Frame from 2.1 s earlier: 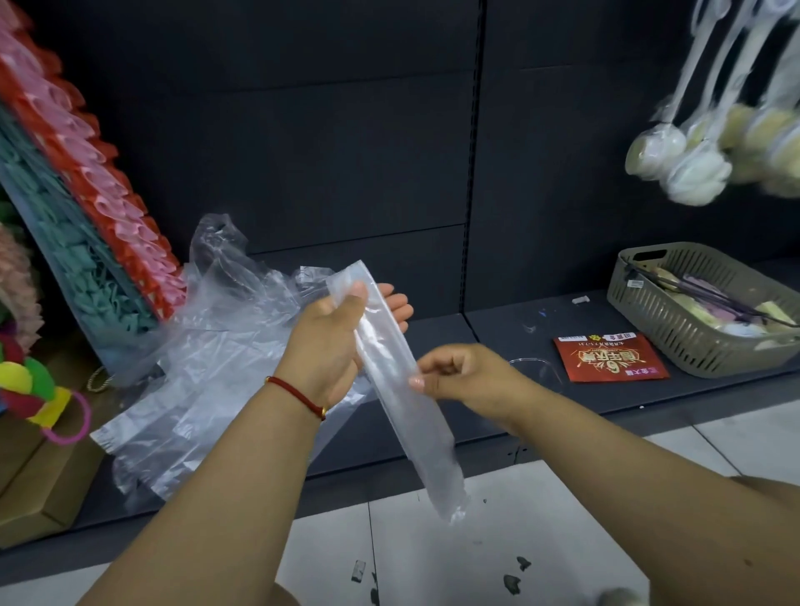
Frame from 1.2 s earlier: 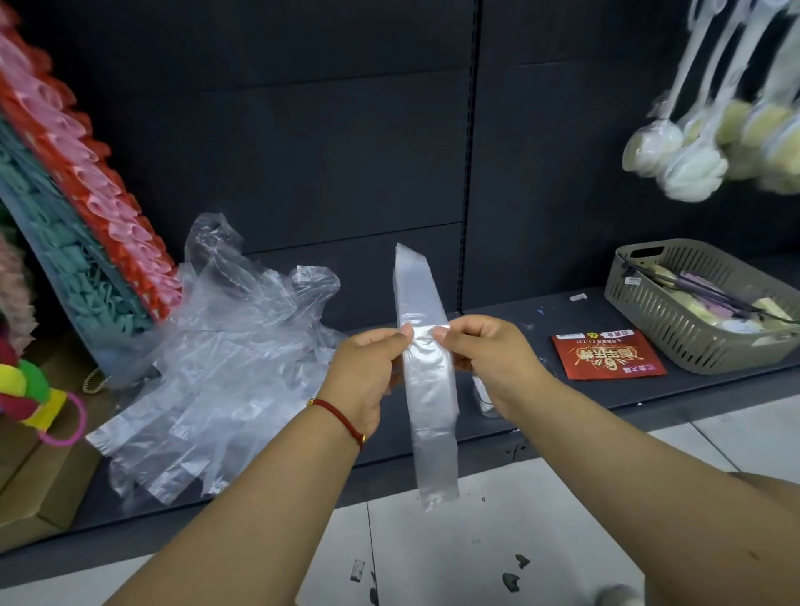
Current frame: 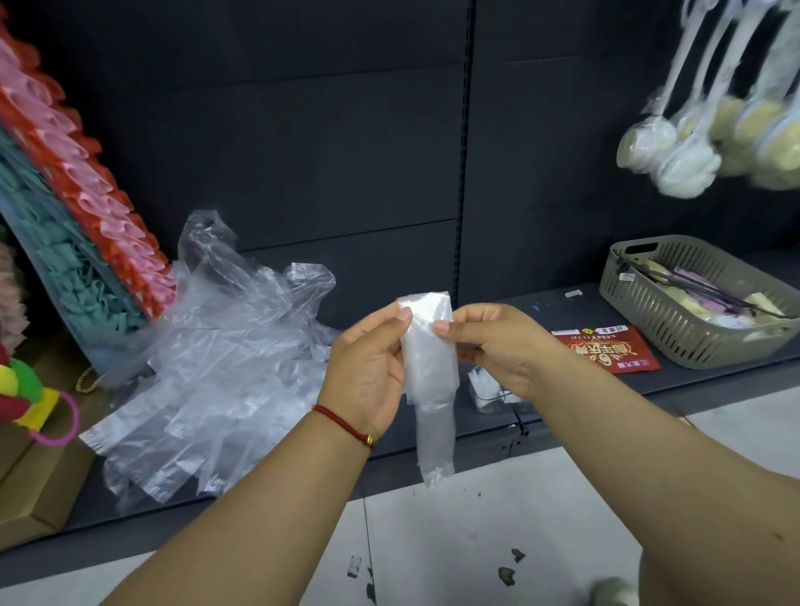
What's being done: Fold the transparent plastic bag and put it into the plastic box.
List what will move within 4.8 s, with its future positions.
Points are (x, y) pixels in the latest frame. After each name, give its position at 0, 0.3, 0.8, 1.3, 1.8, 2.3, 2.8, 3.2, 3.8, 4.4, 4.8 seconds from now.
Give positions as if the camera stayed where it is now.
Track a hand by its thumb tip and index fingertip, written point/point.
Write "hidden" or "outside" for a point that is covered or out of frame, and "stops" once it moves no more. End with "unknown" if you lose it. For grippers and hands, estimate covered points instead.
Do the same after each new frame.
transparent plastic bag: (430, 371) (426, 370) (433, 365) (436, 353) (422, 320) (433, 328) (426, 335) (419, 321) (415, 311) (438, 331) (429, 340)
left hand: (408, 317)/(418, 308) (412, 326)/(418, 306) (422, 332)/(417, 321) (431, 345)/(429, 361) (420, 333)/(423, 342) (429, 349)/(421, 358) (423, 336)/(406, 351) (412, 323)/(416, 330) (409, 311)/(419, 314) (433, 315)/(421, 315) (402, 295)/(406, 342)
right hand: (431, 327)/(437, 334) (425, 331)/(435, 335) (433, 328)/(448, 305) (456, 281)/(454, 306) (434, 303)/(417, 351) (432, 340)/(426, 313) (426, 349)/(429, 290) (429, 321)/(433, 318) (433, 324)/(433, 329) (449, 292)/(451, 321) (439, 304)/(440, 331)

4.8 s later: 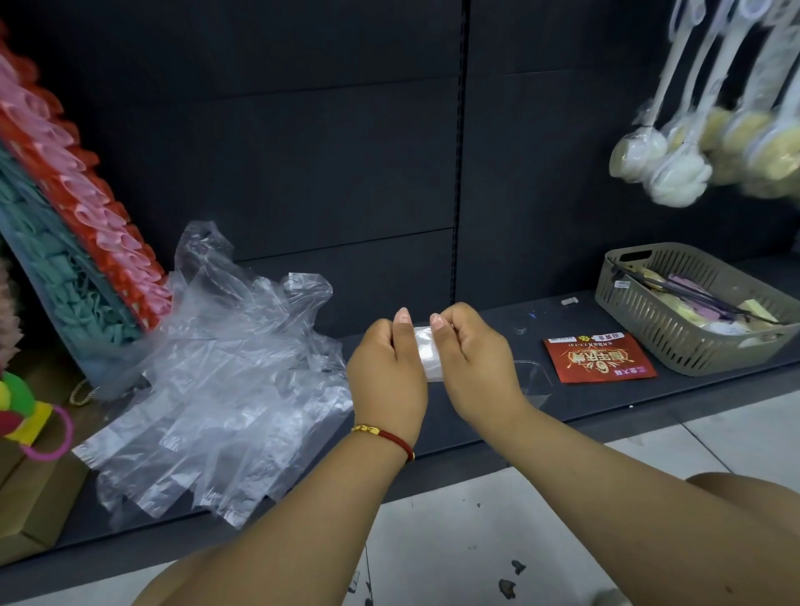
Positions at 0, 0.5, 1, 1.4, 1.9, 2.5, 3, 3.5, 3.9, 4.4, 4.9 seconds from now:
transparent plastic bag: (426, 351) (440, 350) (465, 329) (483, 322) (503, 360) (501, 370) (482, 383) (479, 390) (487, 381) hidden hidden
left hand: (399, 306)/(403, 354) (411, 301)/(416, 347) (454, 270)/(438, 311) (458, 282)/(461, 307) (475, 385)/(465, 369) (496, 403)/(487, 389) (477, 397)/(478, 392) (481, 407)/(477, 387) (427, 403)/(412, 378) (356, 432)/(342, 418) (360, 414)/(351, 379)
right hand: (435, 315)/(437, 342) (447, 313)/(450, 340) (469, 305)/(469, 320) (494, 315)/(501, 322) (516, 358)/(521, 371) (512, 366)/(517, 382) (497, 374)/(501, 386) (492, 385)/(491, 383) (441, 385)/(451, 380) (377, 458)/(389, 422) (381, 460)/(394, 426)

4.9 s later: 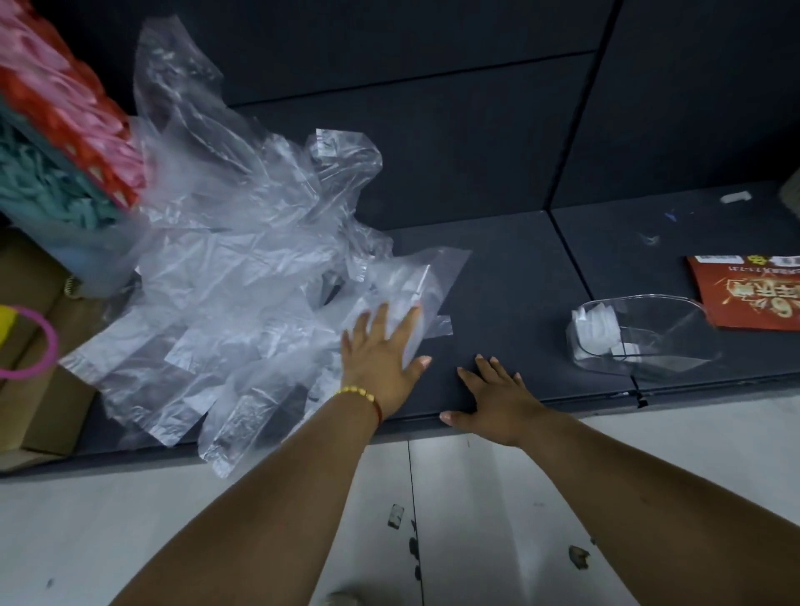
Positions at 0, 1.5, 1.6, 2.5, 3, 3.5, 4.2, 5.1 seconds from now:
transparent plastic bag: (356, 337) (380, 604) outside (365, 326) (388, 295) (387, 276) (366, 235) (359, 240)
left hand: (418, 349)/(406, 300) (279, 296)/(349, 364) (279, 305)/(355, 397) (198, 283)/(192, 263) (266, 270)/(256, 231) (186, 187)/(200, 199) (228, 229)/(216, 189) (232, 264)/(220, 214)
right hand: (442, 411)/(459, 362) (449, 478)/(421, 420) (388, 518)/(415, 492) (470, 208)/(470, 161) (500, 218)/(492, 187) (506, 174)/(512, 204) (489, 209)/(496, 162) (492, 234)/(494, 175)

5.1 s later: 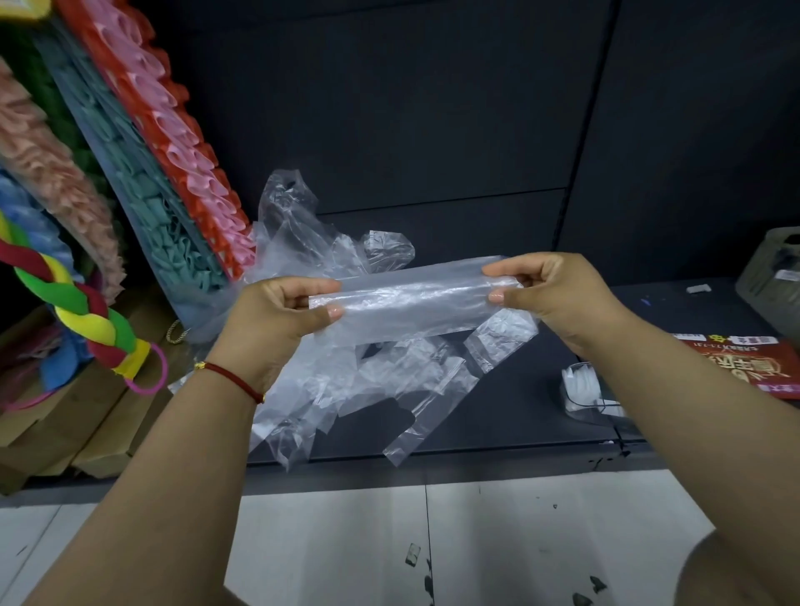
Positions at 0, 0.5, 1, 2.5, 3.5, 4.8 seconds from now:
transparent plastic bag: (412, 301) (405, 318) (407, 369) (438, 334) (444, 365) (442, 365)
left hand: (344, 311)/(341, 285) (325, 281)/(332, 283) (366, 281)/(368, 288) (427, 312)/(433, 316) (380, 262)/(441, 290) (431, 307)/(416, 292)
right hand: (485, 301)/(485, 271) (475, 327)/(485, 326) (421, 384)/(425, 373) (449, 300)/(443, 321) (451, 310)/(455, 319) (447, 320)/(470, 295)

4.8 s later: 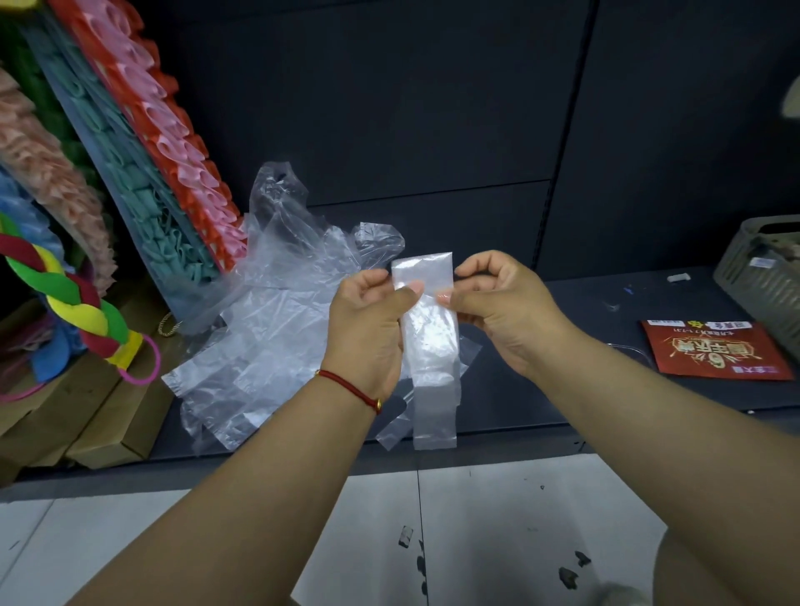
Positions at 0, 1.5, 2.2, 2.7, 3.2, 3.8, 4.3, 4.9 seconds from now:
transparent plastic bag: (430, 344) (452, 293) (442, 299) (450, 272) (456, 278) (464, 301) (489, 306) (582, 312)
left hand: (419, 289)/(405, 274) (454, 315)/(443, 318) (434, 295)/(422, 311) (445, 287)/(454, 298) (444, 286)/(454, 282) (458, 277)/(458, 287) (484, 284)/(487, 297) (588, 291)/(582, 297)
right hand: (434, 301)/(456, 276) (453, 308)/(445, 293) (445, 347)/(446, 308) (466, 293)/(461, 302) (469, 275)/(468, 284) (475, 259)/(478, 278) (500, 259)/(503, 292) (591, 291)/(597, 296)

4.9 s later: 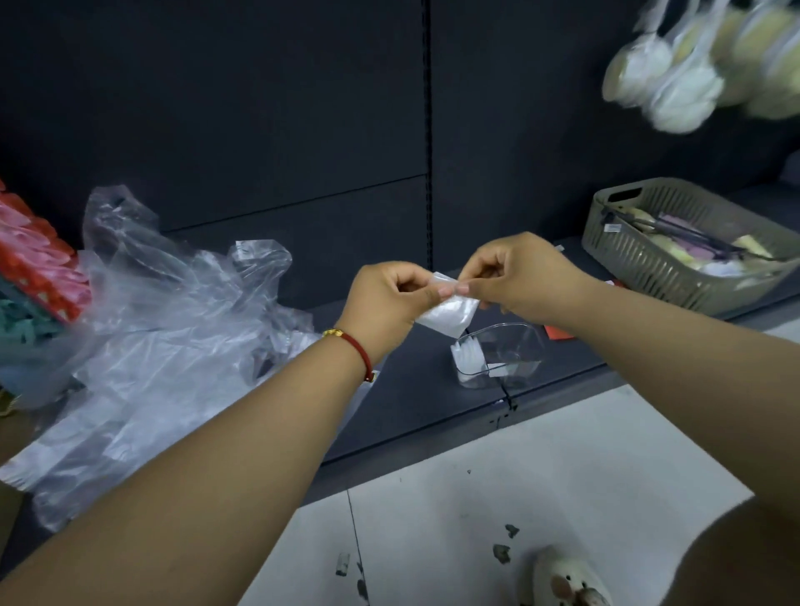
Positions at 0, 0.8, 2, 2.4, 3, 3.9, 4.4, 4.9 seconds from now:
transparent plastic bag: (449, 309) (492, 330) (472, 342) (468, 351) (462, 352) hidden hidden hidden
transparent plastic bag: (294, 350) (294, 350) (294, 350) (294, 350) (294, 350) (335, 330) (377, 312) (410, 292)
left hand: (450, 287)/(445, 293) (472, 361)/(474, 344) (463, 368)/(461, 373) (463, 364)/(462, 356) (427, 371)/(420, 356) (339, 307)/(337, 312) (214, 247)/(319, 286) (231, 283)/(254, 307)
right hand: (453, 286)/(459, 290) (506, 327)/(504, 336) (488, 339)/(488, 352) (477, 348)/(481, 358) (464, 331)/(476, 337) (403, 318)/(422, 278) (435, 267)/(434, 270) (458, 254)/(458, 258)

